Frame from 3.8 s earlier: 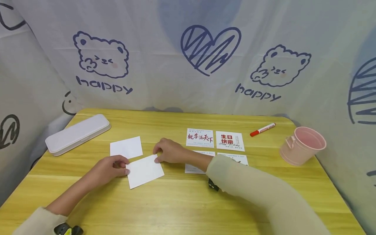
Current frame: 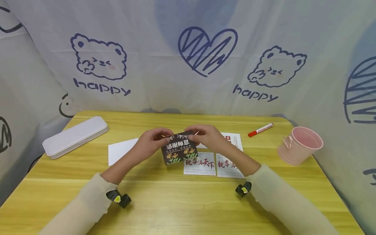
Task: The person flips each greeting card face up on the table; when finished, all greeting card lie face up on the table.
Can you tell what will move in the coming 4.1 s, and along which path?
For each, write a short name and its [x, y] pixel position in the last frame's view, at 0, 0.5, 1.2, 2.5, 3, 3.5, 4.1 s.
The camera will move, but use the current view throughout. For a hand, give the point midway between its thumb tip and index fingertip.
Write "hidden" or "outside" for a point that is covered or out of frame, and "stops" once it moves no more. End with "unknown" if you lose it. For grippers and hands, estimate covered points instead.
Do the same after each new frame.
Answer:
dark floral greeting card with white back: [179, 148] [171, 137] [166, 135] stops
left hand: [172, 135] [163, 126] [160, 125] [122, 140] [114, 145] stops
right hand: [186, 133] [180, 126] [177, 127] [140, 137] [136, 141] stops

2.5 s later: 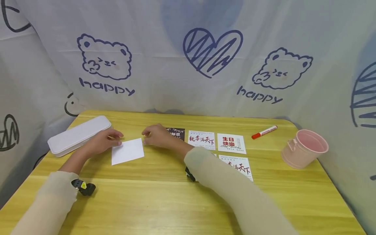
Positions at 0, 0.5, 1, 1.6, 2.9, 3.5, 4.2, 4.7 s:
white greeting card with red calligraphy: [128, 151] [127, 153] [125, 152] [124, 153] [167, 149] [190, 148] [195, 126] [192, 135]
left hand: [125, 139] [117, 144] [119, 145] [119, 146] [155, 136] [179, 134] [180, 126] [176, 129]
right hand: [144, 137] [140, 141] [140, 142] [140, 141] [178, 136] [199, 138] [208, 123] [199, 123]

